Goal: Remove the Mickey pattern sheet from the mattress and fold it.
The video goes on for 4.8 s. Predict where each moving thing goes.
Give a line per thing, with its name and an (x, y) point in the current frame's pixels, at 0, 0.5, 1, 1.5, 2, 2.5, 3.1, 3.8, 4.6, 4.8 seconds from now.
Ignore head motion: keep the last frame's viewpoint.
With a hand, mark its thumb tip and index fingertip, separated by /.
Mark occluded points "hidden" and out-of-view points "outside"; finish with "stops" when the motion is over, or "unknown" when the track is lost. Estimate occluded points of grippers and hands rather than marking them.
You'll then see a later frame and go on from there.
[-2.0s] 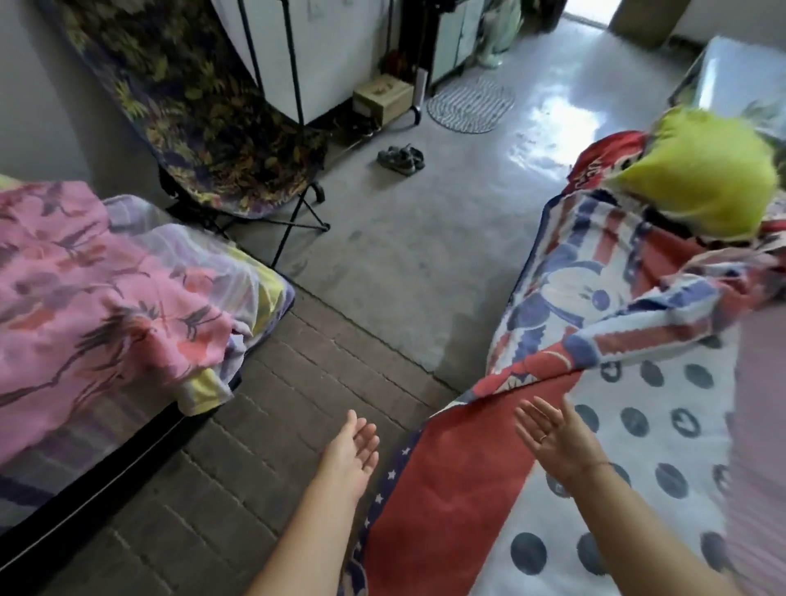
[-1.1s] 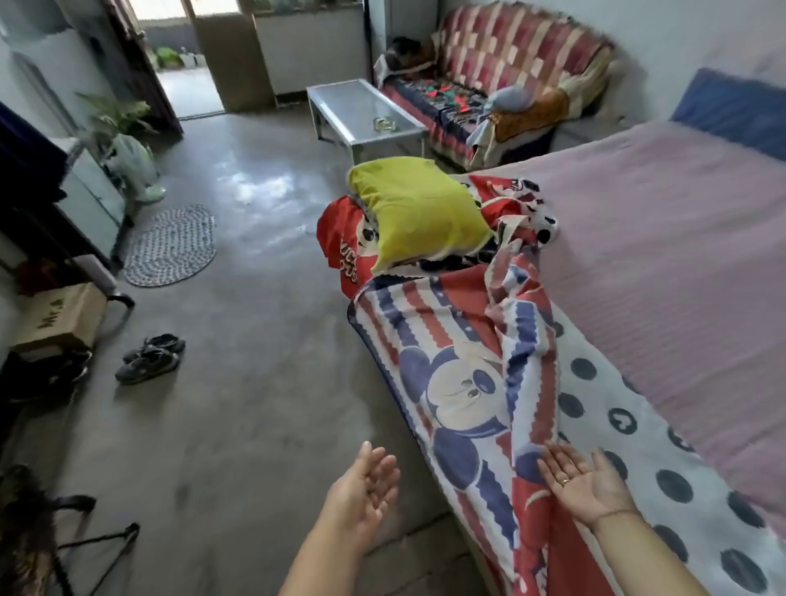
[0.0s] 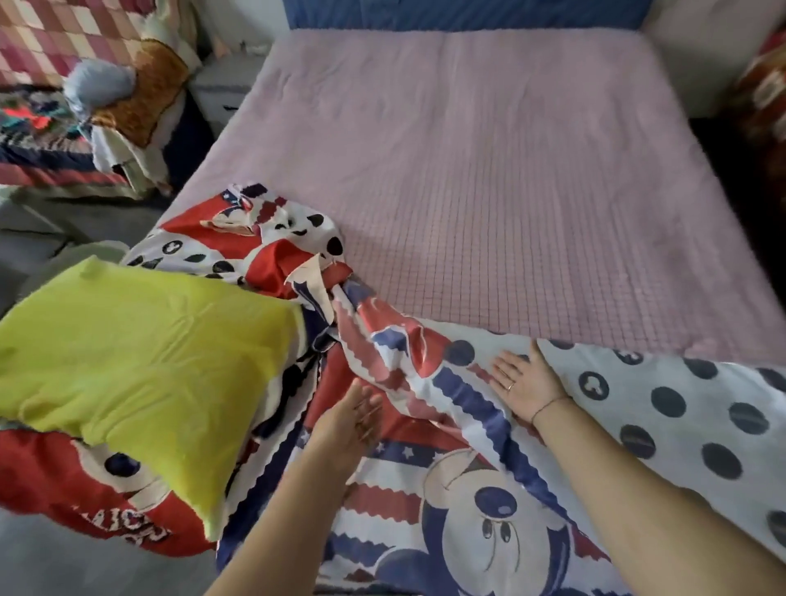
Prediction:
Mickey pattern sheet: (448, 412) (448, 412) (447, 416) (443, 419) (412, 429) (401, 450) (404, 454) (392, 446) stops
yellow pillow: (147, 362) (147, 362) (147, 362) (147, 362) (147, 362) (147, 362) (147, 362) (147, 362) (128, 364) (110, 359)
left hand: (362, 380)/(377, 393) (407, 302)/(415, 316) (455, 340)/(452, 328) (440, 354)/(404, 343) (359, 476)/(322, 472) (328, 555)/(288, 558) outside (98, 365)/(118, 385) (177, 296)/(189, 281) (165, 299)/(180, 283)
right hand: (526, 335)/(495, 349) (477, 332)/(471, 347) (452, 353)/(464, 366) (441, 376)/(445, 380) (365, 513)/(378, 515) outside outside (176, 427)/(173, 438) (93, 395)/(115, 401) (77, 388)/(95, 392)

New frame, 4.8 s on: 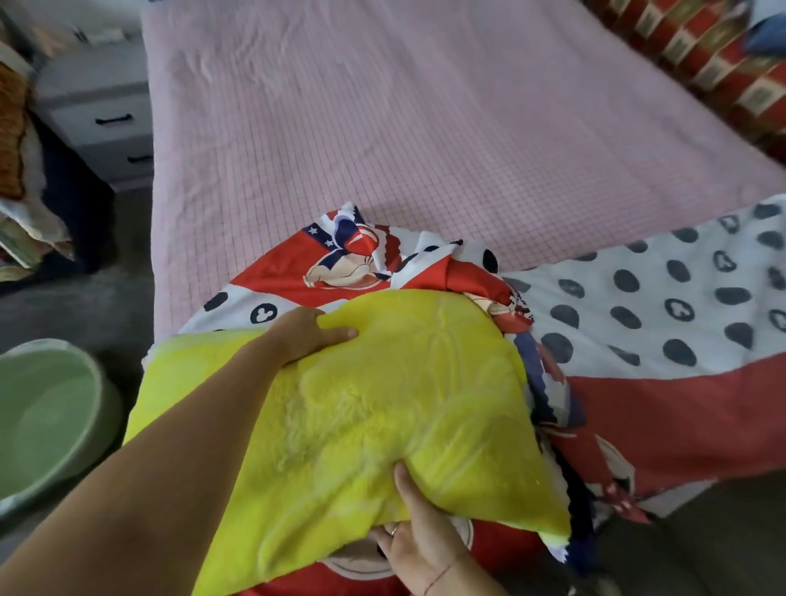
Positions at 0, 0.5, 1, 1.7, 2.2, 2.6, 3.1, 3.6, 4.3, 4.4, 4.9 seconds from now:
yellow pillow: (356, 424) (341, 411) (626, 319) outside (760, 320) (766, 311) (745, 331) outside stops
left hand: (358, 329)/(324, 313) (278, 268)/(261, 267) outside/(768, 86) outside outside/(757, 221) (778, 242)/(743, 240) (711, 277)/(665, 253) (563, 280)/(532, 257) (357, 356)/(326, 336) (347, 356)/(320, 334) (339, 343)/(320, 337)
right hand: (385, 466)/(375, 467) (370, 582)/(342, 474) outside outside outside outside outside (703, 351)/(731, 365) (416, 463)/(437, 480) (398, 465)/(407, 485) (356, 445)/(367, 462)

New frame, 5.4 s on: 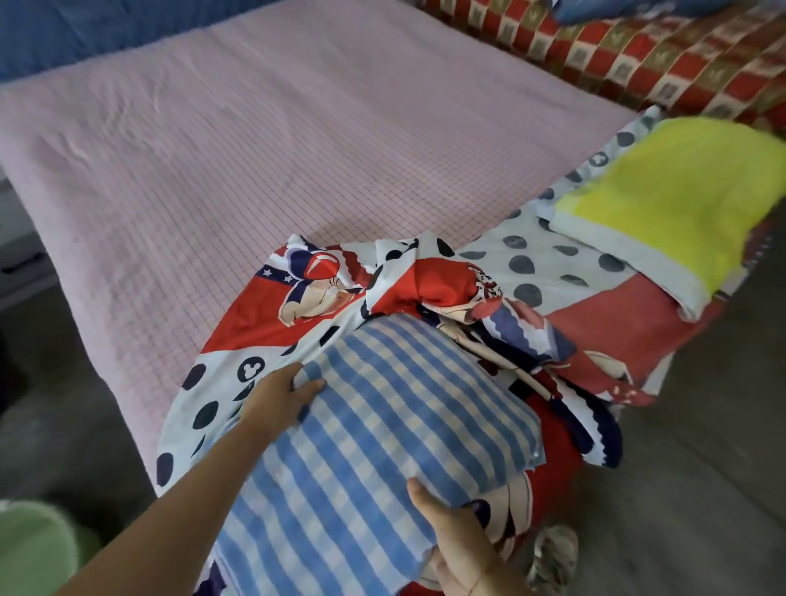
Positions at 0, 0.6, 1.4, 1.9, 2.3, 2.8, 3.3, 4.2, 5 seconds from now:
Mickey pattern sheet: (534, 307) (534, 307) (534, 307) (534, 307) (534, 307) (534, 307) (534, 307) (459, 333) (465, 330)
blue checked pillow: (368, 455) (504, 369) (717, 210) (753, 139) (715, 168) (733, 154) (598, 173) stops
left hand: (321, 378)/(316, 384) (493, 245)/(483, 257) (744, 77)/(723, 88) (735, 52)/(721, 57) (709, 153)/(667, 128) (703, 155)/(658, 137) (556, 278)/(508, 269) (450, 292)/(427, 301) (358, 304)/(367, 322)
right hand: (401, 476)/(418, 459) (648, 402)/(625, 379) outside outside (772, 149)/(760, 178) (748, 178)/(750, 196) (649, 263)/(642, 270) (487, 282)/(488, 298) (429, 395)/(393, 374)

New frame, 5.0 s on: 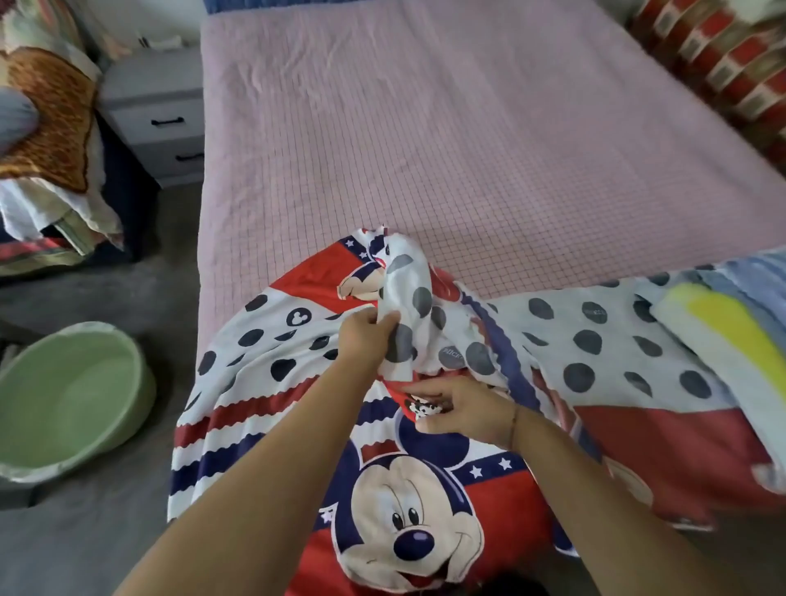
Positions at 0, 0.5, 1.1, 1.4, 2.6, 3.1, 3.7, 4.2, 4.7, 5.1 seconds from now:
Mickey pattern sheet: (491, 375) (474, 377) (485, 378) (504, 382) (508, 384) (497, 397) (498, 391) (501, 392) (481, 403) (464, 425)
left hand: (394, 310)/(395, 328) (227, 312)/(235, 317) (357, 348)/(355, 380) (439, 379)/(435, 415) (463, 356)/(483, 380) (378, 395)/(386, 395) (258, 447)/(272, 452) (269, 552)/(297, 542) outside outside
right hand: (414, 420)/(393, 385) (453, 384)/(446, 384) (476, 331)/(460, 342) (464, 359)/(464, 363) (481, 374)/(470, 382) (509, 351)/(501, 350) (402, 428)/(395, 437) (336, 526)/(330, 544) outside outside

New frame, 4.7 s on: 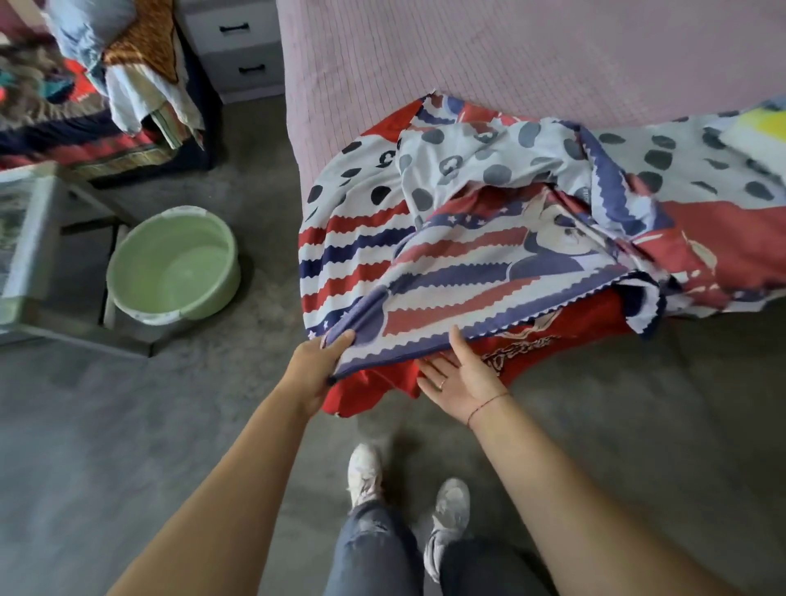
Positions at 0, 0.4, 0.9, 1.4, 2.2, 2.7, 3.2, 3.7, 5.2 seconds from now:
Mickey pattern sheet: (553, 227) (541, 240) (538, 235) (538, 235) (538, 235) (538, 235) (534, 225) (467, 152) (433, 120)
left hand: (352, 334)/(357, 337) (261, 400)/(266, 410) (211, 435)/(211, 443) (244, 289)/(251, 300) (342, 112)/(344, 119) (413, 88)/(409, 96) (438, 83)/(437, 85) (357, 10)/(362, 13) outside
right hand: (445, 327)/(425, 338) (339, 410)/(334, 414) (335, 453)/(327, 453) (345, 312)/(339, 316) (389, 116)/(377, 122) (410, 119)/(399, 125) (407, 125)/(396, 130) (373, 96)/(358, 101) (321, 95)/(302, 99)

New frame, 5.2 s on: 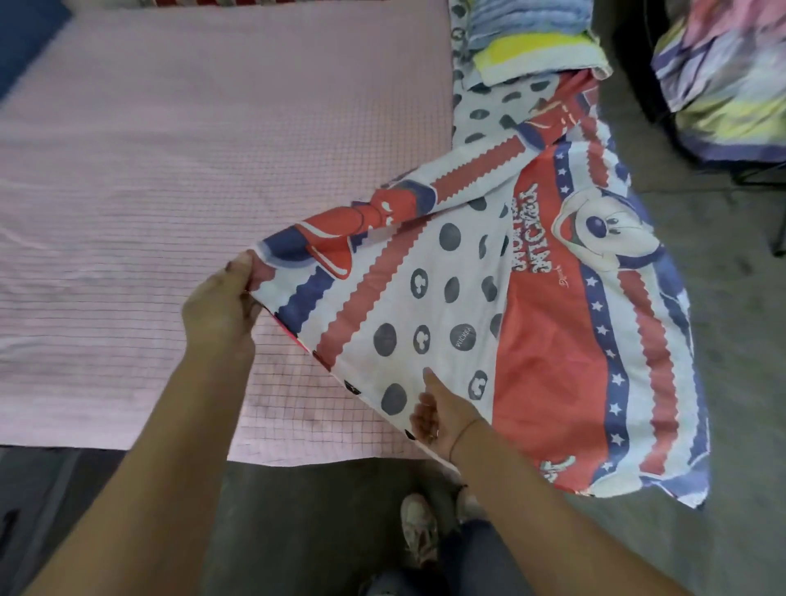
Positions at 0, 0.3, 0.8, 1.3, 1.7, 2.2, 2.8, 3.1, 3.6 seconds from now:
Mickey pattern sheet: (516, 246) (516, 240) (547, 237) (579, 258) (581, 263) (592, 269) (608, 303) (591, 287) (583, 314)
left hand: (252, 258)/(257, 265) (316, 297)/(319, 298) (477, 402)/(429, 350) (599, 437)/(566, 433) (533, 403)/(555, 391) (486, 466)/(506, 462) (492, 526)/(507, 545) (457, 502)/(449, 532) (500, 434)/(478, 433)
right hand: (421, 366)/(416, 396) (340, 273)/(324, 309) (481, 303)/(487, 318) (721, 338)/(689, 344) outside outside outside (784, 532)/outside (706, 419)/(685, 412)

